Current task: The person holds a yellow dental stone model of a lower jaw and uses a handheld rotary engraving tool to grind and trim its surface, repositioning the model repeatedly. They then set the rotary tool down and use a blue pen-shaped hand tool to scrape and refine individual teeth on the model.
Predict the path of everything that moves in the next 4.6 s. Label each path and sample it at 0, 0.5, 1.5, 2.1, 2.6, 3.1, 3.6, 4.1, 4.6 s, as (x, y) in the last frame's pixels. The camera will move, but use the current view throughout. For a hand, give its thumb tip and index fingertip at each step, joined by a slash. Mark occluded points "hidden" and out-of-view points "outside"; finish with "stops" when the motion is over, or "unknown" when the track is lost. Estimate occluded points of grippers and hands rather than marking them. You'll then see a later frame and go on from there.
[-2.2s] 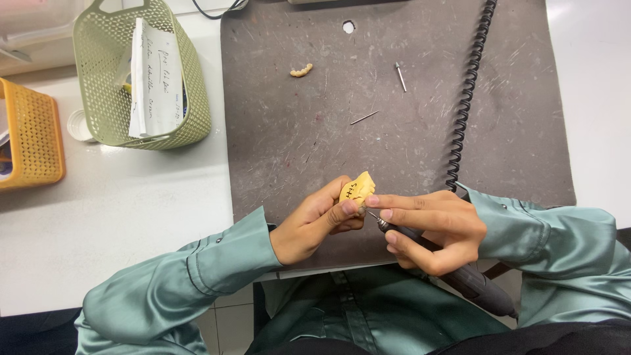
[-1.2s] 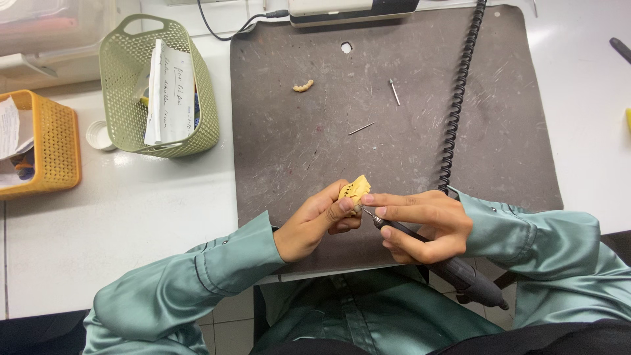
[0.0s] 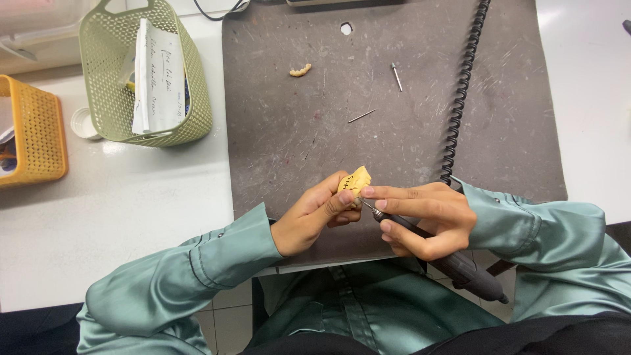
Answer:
yellow dental stone model: (355, 182) (355, 182) (356, 183) (357, 184) (358, 184) (361, 193) (368, 217) (361, 194) (349, 171)
black corded rotary tool: (441, 254) (441, 254) (445, 254) (445, 254) (446, 253) (462, 248) (466, 243) (470, 221) (443, 196)
small ivory dental crown: (358, 201) (358, 201) (358, 202) (359, 202) (360, 202) (361, 214) (366, 242) (367, 214) (360, 186)
left hand: (346, 196)/(352, 207) (346, 195)/(351, 207) (347, 195)/(352, 207) (347, 195)/(354, 207) (350, 193)/(355, 206) (348, 199)/(362, 214) (351, 228)/(367, 239) (350, 210)/(367, 213) (351, 199)/(358, 180)
right hand: (384, 228)/(397, 226) (384, 226)/(397, 226) (388, 225)/(396, 225) (387, 225)/(398, 225) (392, 227)/(400, 224) (421, 245)/(424, 220) (435, 249)/(440, 214) (436, 225)/(423, 200) (378, 191)/(395, 175)

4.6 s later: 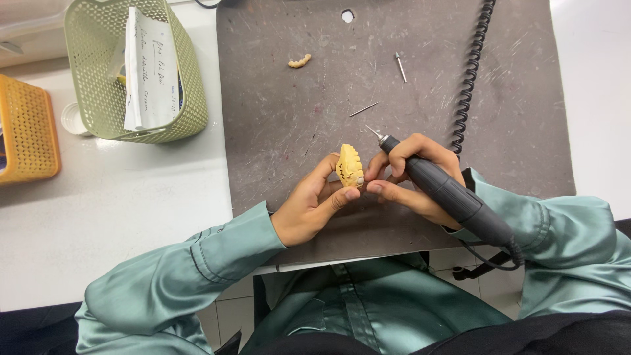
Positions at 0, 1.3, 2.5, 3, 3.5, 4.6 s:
black corded rotary tool: (446, 191) (443, 186) (441, 184) (444, 180) (444, 178) (445, 186)

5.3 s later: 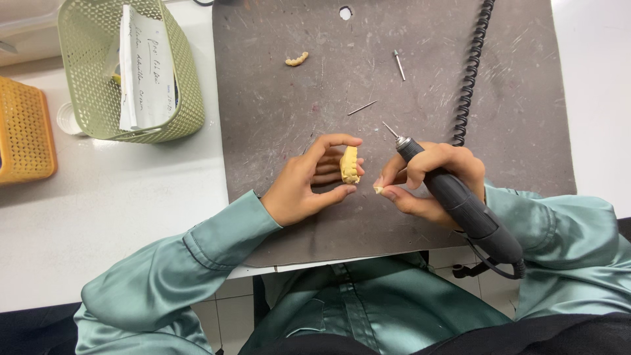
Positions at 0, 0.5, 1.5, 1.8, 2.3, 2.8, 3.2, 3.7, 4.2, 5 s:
yellow dental stone model: (349, 165) (331, 167) (327, 171) stops
black corded rotary tool: (457, 200) (464, 193) (452, 205) (482, 216) (615, 230) outside (595, 99) (507, 313) (429, 299) (429, 296)
small ivory dental crown: (378, 188) (380, 189) (363, 207) (372, 225) (402, 228) (383, 134) (368, 106) (323, 213) (362, 224) (369, 227)
left hand: (349, 192)/(357, 144) (346, 184)/(336, 142) (357, 210)/(359, 204) (364, 229)/(367, 223) (386, 228)/(395, 215) (376, 130)/(380, 131) (357, 105)/(357, 109) (318, 217)/(318, 211) (360, 229)/(350, 221) (372, 234)/(363, 217)
right hand: (390, 193)/(410, 177) (395, 190)/(416, 169) (414, 216)/(391, 183) (440, 221)/(416, 196) (506, 239)/(483, 220) (515, 165)/(483, 157) (482, 114)/(455, 104) (444, 270)/(459, 258) (405, 283)/(412, 255) (405, 280)/(410, 251)

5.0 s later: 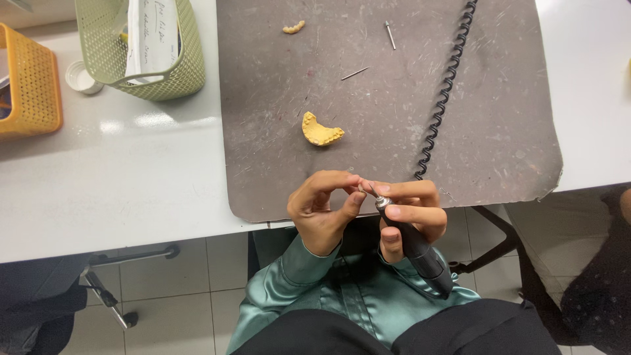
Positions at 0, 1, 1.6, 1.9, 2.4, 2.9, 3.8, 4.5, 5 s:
black corded rotary tool: (415, 246) (413, 249) (414, 254) (417, 254) (405, 255) (399, 257) (392, 248) stops
small ivory dental crown: (360, 187) (358, 196) (358, 208) (355, 209) (349, 200) (350, 199) (345, 190) stops
left hand: (363, 195)/(354, 177) (358, 203)/(350, 193) (359, 217)/(349, 207) (355, 215)/(345, 205) (349, 203)/(338, 197) (348, 201)/(340, 195) (345, 193)/(334, 185) (350, 198)/(331, 196) (351, 199)/(332, 201)
right hand: (392, 232)/(398, 205) (398, 245)/(402, 218) (399, 256)/(402, 229) (402, 259)/(402, 232) (378, 244)/(387, 226) (367, 240)/(375, 230) (358, 230)/(367, 220) (367, 230)/(378, 219) (363, 230)/(370, 222)

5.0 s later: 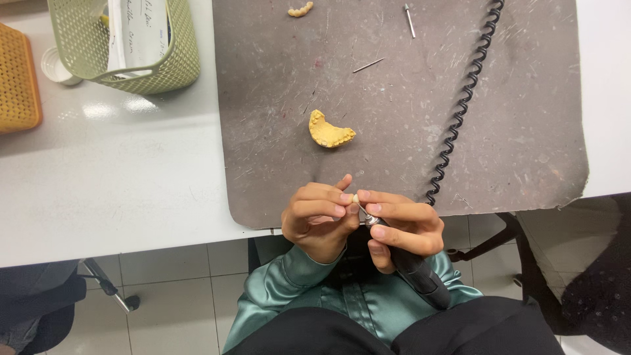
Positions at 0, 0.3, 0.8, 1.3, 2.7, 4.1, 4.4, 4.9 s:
black corded rotary tool: (407, 261) (407, 261) (405, 261) (405, 261) (406, 260) (415, 257) (434, 230) (425, 220)
left hand: (359, 203)/(340, 205) (360, 206)/(340, 208) (358, 204)/(337, 211) (357, 205)/(337, 212) (356, 205)/(335, 213) (361, 199)/(348, 187) (357, 198)/(333, 194) (359, 193)/(334, 188)
right hand: (372, 237)/(380, 229) (372, 236)/(380, 229) (371, 238)/(377, 229) (370, 237)/(376, 230) (370, 235)/(375, 229) (387, 241)/(394, 225) (422, 223)/(405, 191) (370, 194)/(397, 182)

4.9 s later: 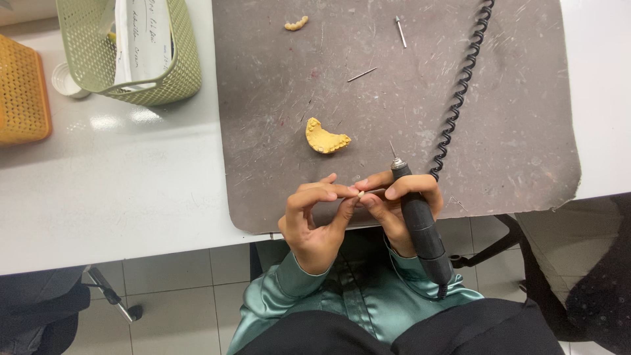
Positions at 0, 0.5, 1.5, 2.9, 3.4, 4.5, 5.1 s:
yellow dental stone model: (324, 139) (324, 139) (350, 192) (343, 194) (337, 196) (319, 197) (329, 194)
black corded rotary tool: (421, 222) (431, 210) (426, 212) (418, 216) (415, 220) (412, 246) (413, 253)
small ivory dental crown: (361, 194) (375, 184) (366, 185) (353, 193) (347, 193) (334, 205) (326, 213)
left hand: (356, 197)/(331, 192) (339, 164)/(328, 128) (368, 207)/(350, 184) (361, 206)/(346, 181) (358, 208)/(339, 184) (331, 220)/(333, 196) (304, 184)/(336, 198)
right hand: (368, 198)/(394, 186) (381, 186)/(407, 175) (373, 187)/(398, 178) (364, 196)/(386, 181) (361, 200)/(386, 183) (398, 259)/(371, 214) (372, 233)/(374, 224)

